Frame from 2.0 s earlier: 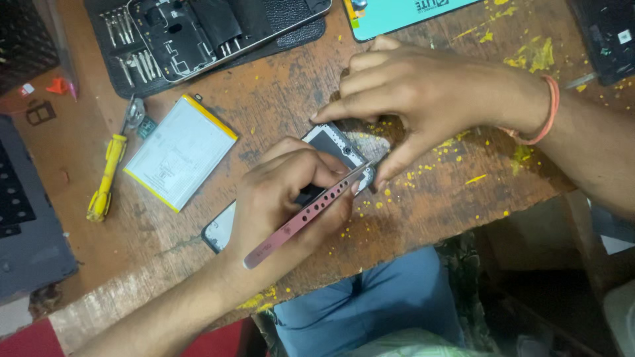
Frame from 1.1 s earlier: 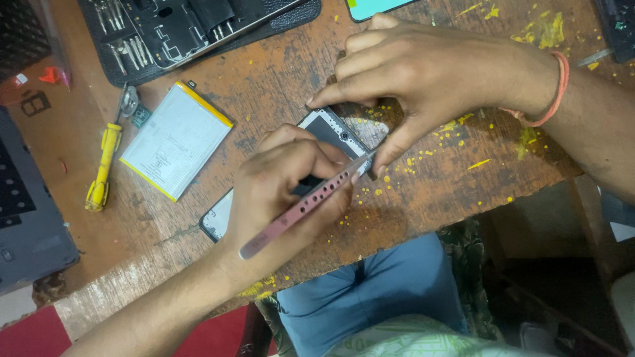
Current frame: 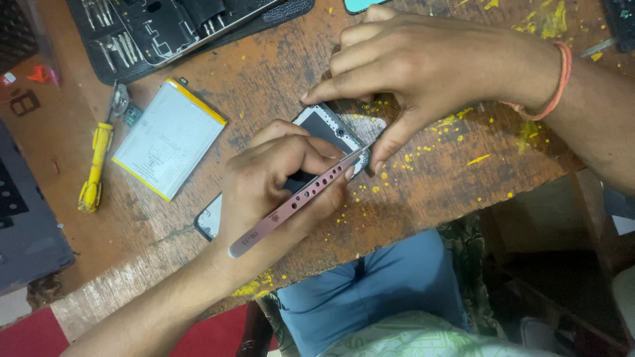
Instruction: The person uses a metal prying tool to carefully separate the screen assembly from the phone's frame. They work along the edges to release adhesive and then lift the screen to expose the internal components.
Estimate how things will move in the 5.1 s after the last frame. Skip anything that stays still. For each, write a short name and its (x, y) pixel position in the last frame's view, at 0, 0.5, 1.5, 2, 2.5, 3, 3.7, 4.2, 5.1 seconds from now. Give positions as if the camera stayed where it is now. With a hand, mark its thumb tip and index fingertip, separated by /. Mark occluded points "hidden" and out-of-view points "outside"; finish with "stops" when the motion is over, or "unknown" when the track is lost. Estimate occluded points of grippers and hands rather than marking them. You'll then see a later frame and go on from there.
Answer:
perforated metal tweezers: (299, 200) (301, 206) (293, 203) (288, 215) (299, 216) (301, 217) (305, 221) stops
left hand: (342, 186)/(327, 180) (344, 187)/(327, 183) (340, 184)/(328, 181) (348, 186)/(339, 168) (348, 188)/(332, 179) (346, 188)/(336, 178) (349, 194)/(339, 188) (349, 194)/(338, 185) (348, 189)/(338, 182)
right hand: (394, 173)/(318, 101) (393, 169)/(317, 102) (392, 171)/(317, 103) (392, 174)/(317, 105) (391, 171)/(313, 99) (386, 159)/(314, 104) (388, 158)/(316, 105) (388, 157)/(316, 105) (387, 152)/(316, 103)

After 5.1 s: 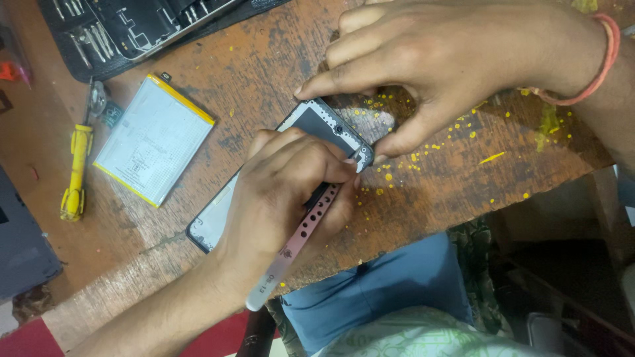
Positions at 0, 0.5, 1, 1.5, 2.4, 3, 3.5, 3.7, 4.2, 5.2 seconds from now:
perforated metal tweezers: (303, 231) (303, 232) (304, 237) (303, 228) (307, 238) (304, 236) (310, 242) (309, 239) (304, 238) (304, 248)
disassembled smartphone frame: (280, 187) (280, 187) (280, 187) (280, 187) (280, 187) (280, 187) (280, 187) (280, 187) (280, 187) (293, 211)
left hand: (349, 191)/(339, 186) (354, 189)/(344, 183) (353, 195)/(348, 186) (348, 188)/(339, 179) (347, 193)/(344, 185) (347, 193)/(341, 183) (353, 201)/(350, 191) (352, 196)/(345, 184) (359, 201)/(354, 193) (338, 211)/(330, 191)
right hand: (390, 147)/(311, 97) (390, 148)/(312, 96) (390, 151)/(313, 95) (389, 152)/(311, 93) (390, 153)/(311, 97) (392, 154)/(315, 97) (388, 152)/(312, 98) (390, 152)/(313, 95) (390, 150)/(312, 96) (384, 135)/(315, 96)

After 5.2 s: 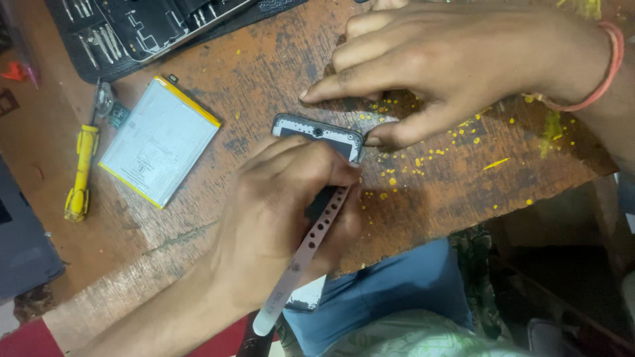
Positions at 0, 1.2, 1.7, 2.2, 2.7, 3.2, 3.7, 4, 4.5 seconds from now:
perforated metal tweezers: (310, 248) (307, 227) stops
left hand: (344, 211)/(336, 191) (346, 186)/(332, 172) (346, 182)/(326, 177) (353, 187)/(333, 177) (346, 186)/(333, 176) stops
right hand: (389, 136)/(321, 95) (375, 159)/(320, 115) (375, 158)/(322, 115) (374, 154)/(322, 114) (375, 153)/(320, 113) (373, 154)/(320, 114) (374, 158)/(321, 115) (377, 157)/(324, 114) (378, 162)/(320, 115)

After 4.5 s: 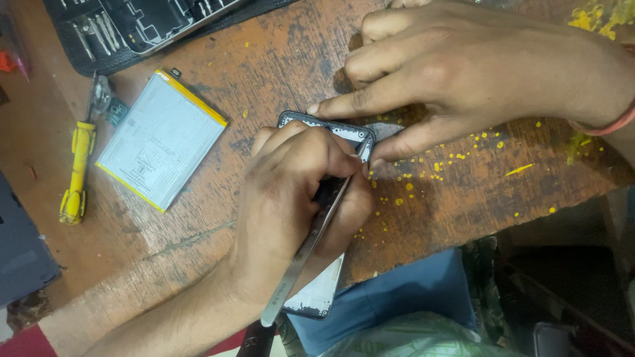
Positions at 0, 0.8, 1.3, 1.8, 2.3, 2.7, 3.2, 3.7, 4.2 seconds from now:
left hand: (360, 186)/(343, 180) (359, 188)/(342, 181) (357, 186)/(341, 174) (357, 186)/(340, 178) (361, 188)/(343, 180) (357, 192)/(339, 181) (357, 197)/(338, 190) (358, 193)/(340, 184) (357, 200)/(337, 194)
right hand: (387, 165)/(330, 115) (386, 161)/(332, 116) (385, 169)/(330, 117) (384, 166)/(328, 119) (386, 165)/(331, 116) (388, 148)/(338, 117) stops

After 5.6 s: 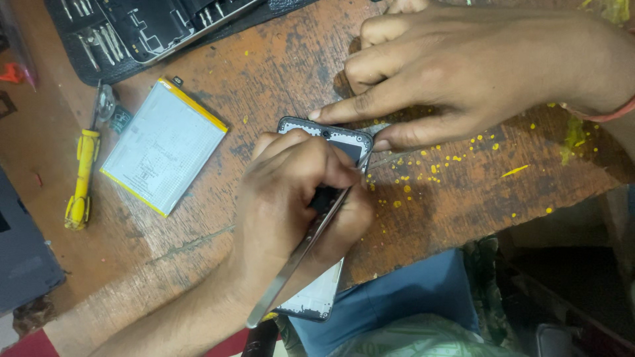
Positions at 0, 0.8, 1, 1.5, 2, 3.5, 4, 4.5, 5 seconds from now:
perforated metal tweezers: (312, 239) (314, 236) (312, 235) (302, 242) (307, 242) (306, 245) (272, 271) (302, 301) (153, 246)
disassembled smartphone frame: (309, 217) (309, 217) (309, 217) (309, 217) (309, 217) (309, 217) (309, 217) (329, 201) (272, 185)
left hand: (359, 197)/(338, 195) (357, 192)/(343, 184) (359, 194)/(343, 188) (357, 191)/(339, 189) (358, 199)/(338, 192) (359, 202)/(336, 195) (326, 210)/(253, 154) (309, 276)/(300, 228) (214, 206)/(206, 177)
right hand: (390, 151)/(332, 119) (386, 148)/(329, 119) (389, 151)/(333, 122) (388, 148)/(335, 119) (385, 149)/(336, 121) (389, 150)/(338, 119) (398, 160)/(344, 121) (479, 215)/(453, 165) (507, 351)/(449, 299)

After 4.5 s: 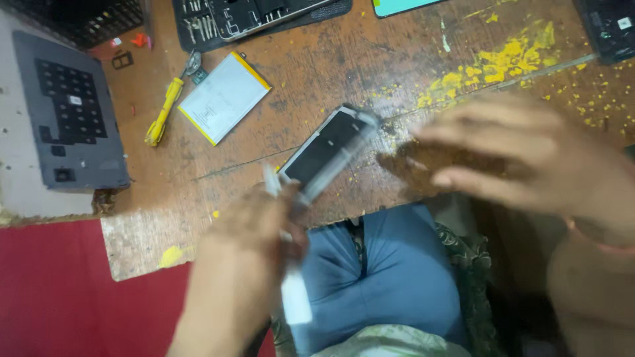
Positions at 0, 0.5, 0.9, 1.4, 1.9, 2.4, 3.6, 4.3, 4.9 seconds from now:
perforated metal tweezers: (287, 248) (168, 189) (156, 218) (207, 239) (272, 267) (276, 160) (278, 145) (268, 139) (265, 137)
disassembled smartphone frame: (316, 167) (269, 154) (260, 160) (320, 165) (309, 158) (302, 172) (318, 170) (323, 155) (322, 156)
left hand: (294, 229)/(289, 186) (220, 162)/(217, 140) (208, 175)/(201, 154) (318, 239)/(332, 201) (314, 209)/(315, 188) (321, 124)/(300, 118) (313, 114)/(295, 107) (303, 96)/(287, 98) (301, 97)/(285, 98)
right hand: (440, 182)/(418, 139) (467, 307)/(417, 260) (473, 260)/(429, 216) (392, 146)/(379, 83) (375, 130)/(364, 86) (355, 110)/(309, 85) (349, 152)/(318, 78) (342, 142)/(315, 61) (340, 145)/(312, 61)

